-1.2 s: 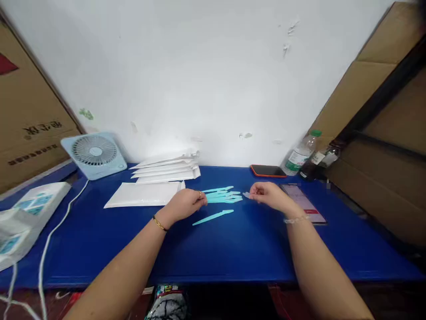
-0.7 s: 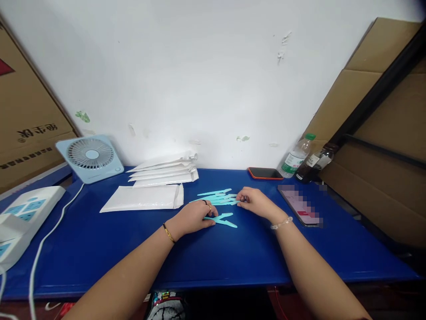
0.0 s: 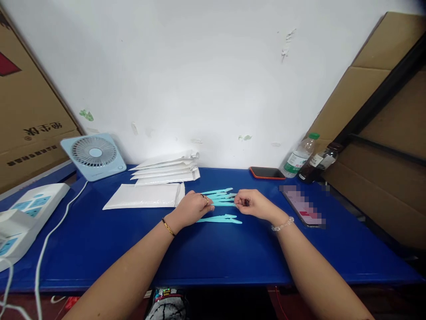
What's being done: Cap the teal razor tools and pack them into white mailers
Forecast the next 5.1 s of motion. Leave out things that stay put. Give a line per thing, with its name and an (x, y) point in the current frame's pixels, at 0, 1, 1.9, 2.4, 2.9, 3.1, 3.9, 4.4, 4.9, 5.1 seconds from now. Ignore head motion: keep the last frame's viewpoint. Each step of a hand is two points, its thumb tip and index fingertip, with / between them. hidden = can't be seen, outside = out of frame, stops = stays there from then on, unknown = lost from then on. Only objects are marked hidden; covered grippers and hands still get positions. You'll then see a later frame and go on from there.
teal razor tool: (223, 204) (215, 214) (215, 214) (215, 214) hidden hidden hidden hidden hidden hidden
left hand: (214, 206)/(207, 213) (209, 206)/(208, 204) (209, 207)/(209, 205) (207, 204)/(208, 201) (209, 205)/(209, 203) (208, 204)/(207, 205) (206, 206)/(208, 204) (208, 202)/(210, 197) (206, 200)/(202, 203) (208, 208)/(211, 203)
right hand: (240, 207)/(239, 209) (230, 206)/(231, 207) (237, 201)/(236, 200) (238, 201)/(236, 201) (236, 205)/(236, 204) (234, 205)/(234, 205) (239, 200)/(236, 197) (233, 200)/(231, 200) (248, 195)/(248, 197) (247, 198)/(246, 198)

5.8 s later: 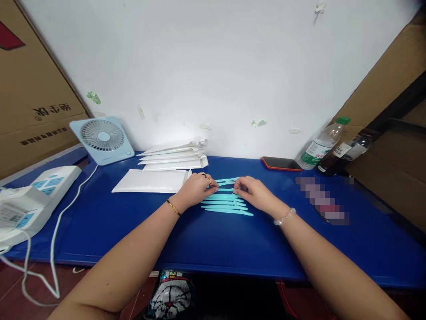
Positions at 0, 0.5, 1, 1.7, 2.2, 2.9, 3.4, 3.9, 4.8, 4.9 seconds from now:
teal razor tool: (227, 180) (227, 180) (227, 180) (227, 180) (227, 180) (226, 184) (226, 182) (223, 188) hidden hidden
left hand: (218, 189)/(217, 190) (219, 190)/(216, 193) (218, 191)/(217, 191) (216, 187)/(214, 190) (212, 186)/(210, 190) (213, 185)/(213, 184) (207, 180)/(208, 184) (220, 198)/(219, 180) (234, 195)/(232, 174) (233, 198)/(232, 178)
right hand: (236, 191)/(237, 192) (240, 190)/(239, 191) (251, 184)/(248, 185) (236, 189)/(235, 190) (252, 185)/(252, 188) (239, 184)/(239, 184) (245, 182)/(245, 184) (258, 180)/(254, 180) (251, 177)/(246, 169) (258, 174)/(252, 168)

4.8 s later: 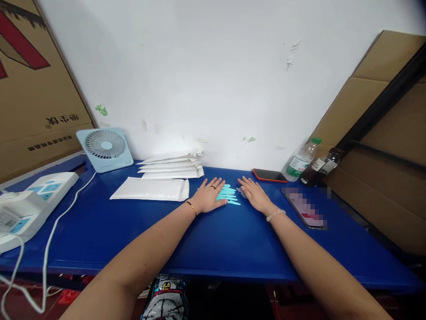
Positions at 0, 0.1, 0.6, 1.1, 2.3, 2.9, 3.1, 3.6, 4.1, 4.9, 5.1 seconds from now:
teal razor tool: hidden hidden hidden (222, 198) (223, 193) (224, 194) (224, 194) (225, 216) stops
clear plastic razor cap: hidden hidden hidden hidden (239, 189) (236, 193) (234, 194) (237, 221) stops
left hand: (228, 202)/(226, 183) (227, 206)/(227, 187) (221, 202)/(218, 202) (211, 196)/(213, 198) (210, 194)/(211, 196) (212, 195)/(213, 198) (215, 196)/(216, 199) (221, 206)/(219, 204) (215, 197)/(212, 198) stops
right hand: (243, 187)/(239, 180) (250, 184)/(244, 179) (246, 197)/(245, 197) (244, 197)/(244, 198) (242, 192)/(239, 191) (237, 192)/(237, 197) (233, 195)/(234, 199) (253, 195)/(252, 194) (246, 197)/(246, 200) (244, 197)/(240, 196) (241, 198)/(237, 196)

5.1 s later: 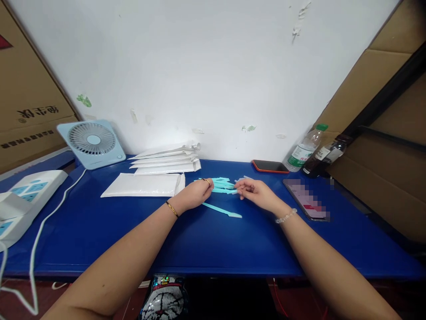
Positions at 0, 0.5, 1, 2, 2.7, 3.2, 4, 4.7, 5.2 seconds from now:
teal razor tool: (223, 190) (223, 203) stops
teal razor tool: hidden hidden (222, 188) (224, 192) (222, 198) stops
clear plastic razor cap: (236, 189) (237, 207) stops
clear plastic razor cap: hidden hidden (250, 186) (236, 192) (232, 197) stops
right hand: (239, 192)/(236, 189) (252, 184)/(250, 184) (253, 187)/(252, 189) (241, 194)/(236, 194) (236, 193)/(234, 194) (251, 186)/(248, 185) (244, 189)/(244, 188) (241, 187)/(241, 186) (242, 185)/(241, 185)

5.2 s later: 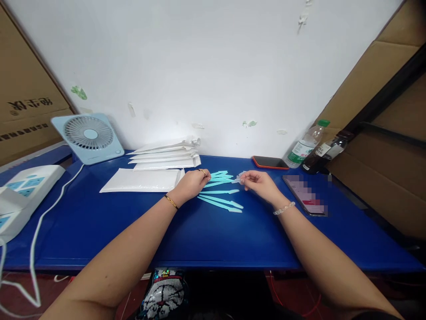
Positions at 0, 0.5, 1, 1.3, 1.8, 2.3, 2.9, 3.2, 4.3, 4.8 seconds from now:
teal razor tool: (221, 180) (225, 189) hidden hidden hidden hidden hidden hidden hidden hidden
teal razor tool: hidden hidden (225, 185) (224, 183) (222, 176) (223, 178) (223, 198) stops
clear plastic razor cap: (236, 180) (235, 189) hidden hidden hidden hidden hidden hidden hidden hidden
clear plastic razor cap: hidden (245, 174) (239, 185) (239, 184) (247, 174) (238, 179) (236, 200) stops
clear plastic razor cap: hidden hidden hidden hidden hidden hidden (239, 178) (237, 181) (231, 186) (235, 193)
left hand: (210, 178)/(209, 182) (214, 188)/(212, 193) (215, 184)/(212, 189) (214, 183)/(212, 188) (211, 178)/(209, 182) (212, 180)/(210, 184) (214, 185)/(213, 184) (210, 185)/(210, 187) (213, 186)/(211, 188) (210, 182)/(209, 181)
right hand: (242, 181)/(241, 181) (246, 177)/(246, 178) (239, 186)/(239, 187) (238, 185)/(240, 188) (252, 174)/(250, 173) (244, 182)/(243, 177) (241, 180)/(244, 182) (240, 183)/(242, 184) (233, 187)/(232, 187) (246, 177)/(242, 175)

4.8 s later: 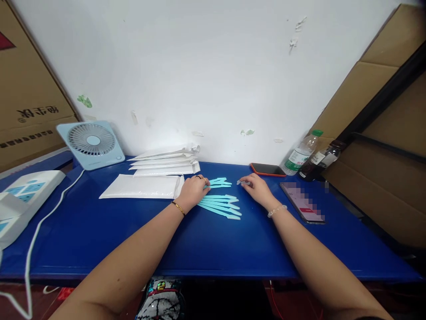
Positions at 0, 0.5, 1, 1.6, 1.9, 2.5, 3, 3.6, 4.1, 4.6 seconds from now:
clear plastic razor cap: (240, 182) (238, 184) (236, 186) (235, 187) (231, 192) hidden hidden hidden hidden hidden
clear plastic razor cap: hidden hidden hidden hidden hidden (258, 200) (240, 192) (238, 186) (234, 185) (234, 186)
right hand: (244, 184)/(240, 182) (239, 184)/(239, 186) (237, 188)/(236, 189) (237, 188)/(235, 189) (233, 192)/(229, 191) (258, 188)/(251, 185) (245, 194)/(243, 195) (241, 186)/(240, 183) (237, 186)/(235, 182) (237, 186)/(236, 183)

